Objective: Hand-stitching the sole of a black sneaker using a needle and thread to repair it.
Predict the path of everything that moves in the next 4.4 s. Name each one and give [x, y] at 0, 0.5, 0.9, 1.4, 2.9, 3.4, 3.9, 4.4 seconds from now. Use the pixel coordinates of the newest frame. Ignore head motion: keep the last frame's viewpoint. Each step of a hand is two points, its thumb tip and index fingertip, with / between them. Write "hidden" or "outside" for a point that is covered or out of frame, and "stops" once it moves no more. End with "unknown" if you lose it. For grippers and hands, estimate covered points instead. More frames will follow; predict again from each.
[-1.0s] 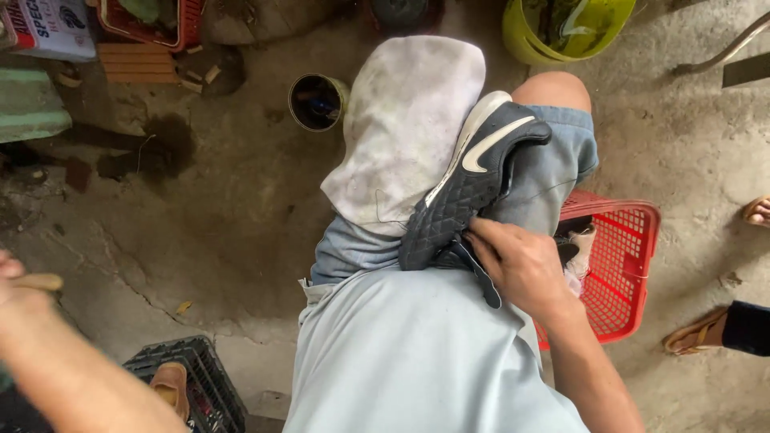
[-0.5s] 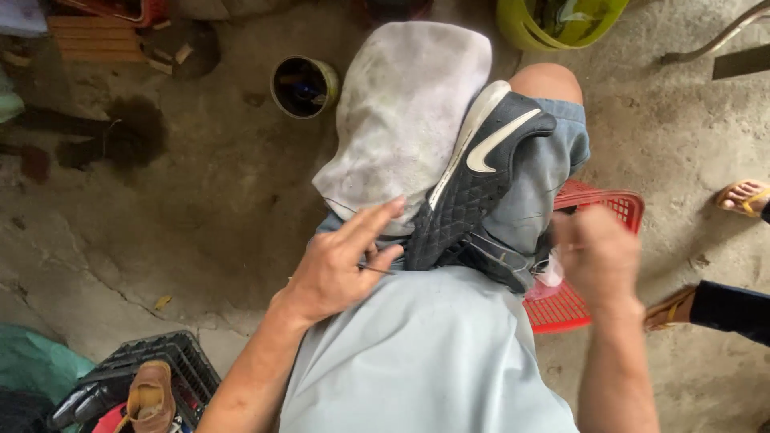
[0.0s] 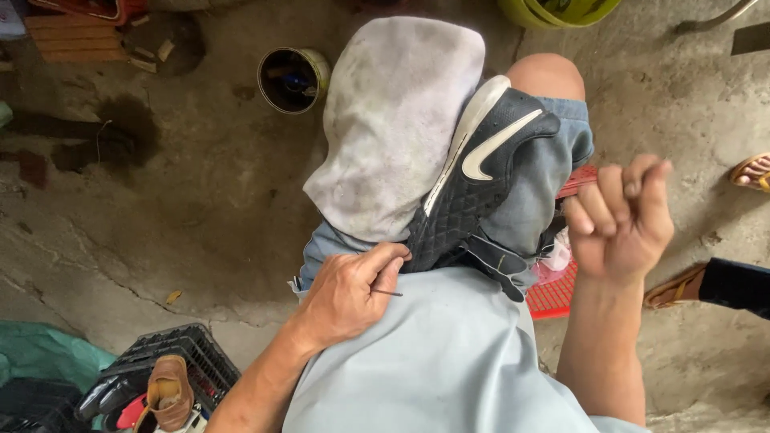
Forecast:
black sneaker with white swoosh: [476, 172] [484, 161] [483, 164] [437, 210] [437, 201] [445, 204] [442, 217] [511, 136]
stitching awl with wooden handle: [377, 291] [389, 276] hidden hidden hidden hidden [343, 302] [312, 237]
left hand: [397, 266]/[406, 256] [406, 249]/[414, 247] [445, 263]/[409, 221] [381, 277]/[370, 235] [376, 252]/[347, 274] [377, 253]/[357, 258] [395, 296]/[363, 275] [333, 216]/[327, 190]
right hand: [665, 168]/[632, 198] [636, 97]/[623, 130] [647, 127]/[631, 157] [614, 228]/[652, 219] [445, 246]/[477, 268] [457, 251]/[484, 265] [421, 276]/[423, 269] [447, 217]/[455, 191]

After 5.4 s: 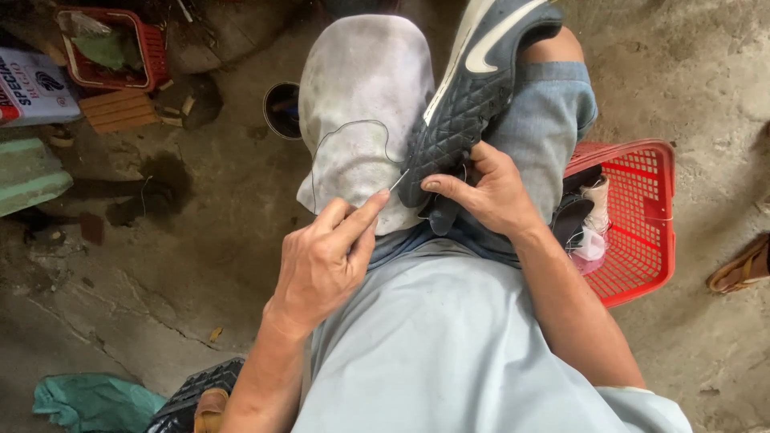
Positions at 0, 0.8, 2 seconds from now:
black sneaker with white swoosh: [474, 94] [465, 93] [467, 67]
stitching awl with wooden handle: [390, 190] [391, 183] [410, 159]
left hand: [369, 223]/[389, 200] [368, 217]/[391, 191] [390, 196]/[411, 161]
right hand: [433, 183]/[438, 163] [426, 183]/[433, 150] [422, 173]/[432, 133]

